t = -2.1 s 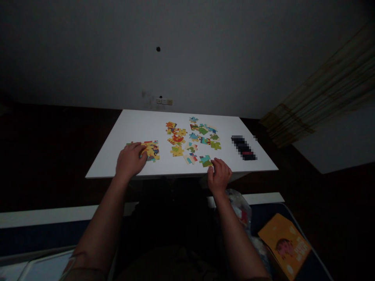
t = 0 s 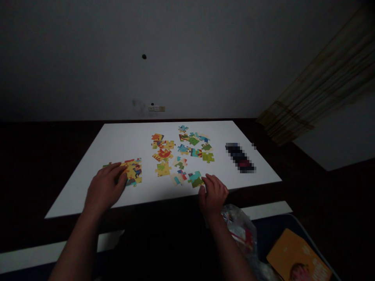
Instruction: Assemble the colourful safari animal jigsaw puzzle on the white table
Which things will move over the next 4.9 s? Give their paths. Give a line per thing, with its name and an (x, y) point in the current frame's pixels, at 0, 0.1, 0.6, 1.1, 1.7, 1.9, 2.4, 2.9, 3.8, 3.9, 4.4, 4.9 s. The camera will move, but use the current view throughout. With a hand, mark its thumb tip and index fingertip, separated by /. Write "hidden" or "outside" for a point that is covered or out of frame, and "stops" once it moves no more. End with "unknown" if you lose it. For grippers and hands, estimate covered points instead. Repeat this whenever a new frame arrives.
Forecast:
lime green puzzle piece: (208, 157) (208, 157) (208, 157) (207, 157) (208, 157) (209, 161) (211, 163) (204, 166) (205, 163) (205, 163) (204, 165) (203, 166)
right hand: (203, 187)/(203, 178) (203, 187)/(203, 178) (203, 187)/(203, 179) (211, 164)/(213, 154) (206, 163)/(210, 155) (208, 165)/(211, 159) (208, 166)/(216, 159) (209, 174)/(206, 163) (210, 170)/(209, 158) (209, 169)/(210, 160) (214, 170)/(210, 163) (208, 173)/(206, 161)

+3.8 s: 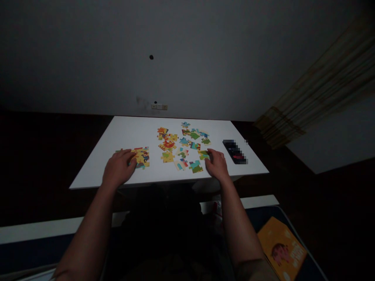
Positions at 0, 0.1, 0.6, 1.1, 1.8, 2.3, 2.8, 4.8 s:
lime green puzzle piece: (204, 155) (204, 154) (203, 156) (202, 156) (197, 159) (141, 173) (138, 172) (138, 178)
left hand: (135, 159)/(136, 154) (135, 159)/(136, 154) (135, 159)/(136, 154) (135, 159)/(136, 154) (134, 160)/(135, 155) (131, 159)/(130, 155) (137, 164)/(137, 158) (106, 152)/(116, 151)
right hand: (208, 159)/(208, 150) (208, 158)/(209, 151) (212, 159)/(208, 154) (207, 161)/(205, 151) (200, 158)/(203, 149) (148, 166)/(147, 164) (146, 168)/(145, 165) unknown

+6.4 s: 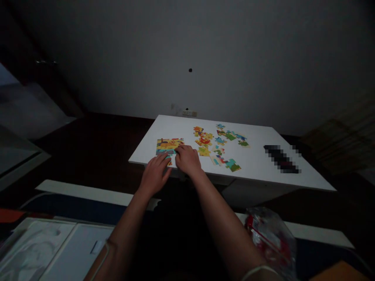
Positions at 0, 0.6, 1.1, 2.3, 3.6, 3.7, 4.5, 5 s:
yellow puzzle piece: (204, 151) (204, 151) (204, 151) (196, 157) (192, 158) stops
left hand: (170, 169)/(174, 160) (162, 167)/(167, 158) (166, 168)/(169, 158) stops
right hand: (180, 155)/(176, 151) (179, 155)/(176, 151) (189, 151)/(182, 145) (200, 159)/(194, 151) (191, 161)/(189, 157) stops

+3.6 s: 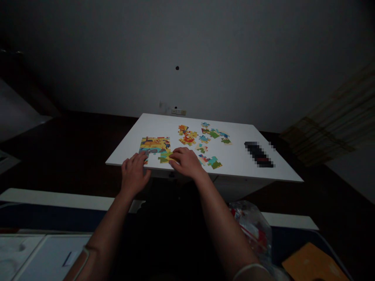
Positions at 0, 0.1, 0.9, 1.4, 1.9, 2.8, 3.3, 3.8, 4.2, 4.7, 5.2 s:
teal and green puzzle piece: (214, 162) (214, 162) (214, 162) (214, 162) (214, 162) (214, 162) (214, 162) (214, 162) (214, 162) (216, 169) (156, 159)
right hand: (172, 161)/(170, 157) (172, 162)/(171, 157) (171, 162)/(171, 159) (171, 160)/(171, 158) (171, 161)/(171, 159) (172, 161)/(170, 158) (173, 162)/(169, 156) (173, 162)/(169, 158) (177, 160)/(173, 155) (223, 179)/(218, 170) (158, 165)/(153, 163)

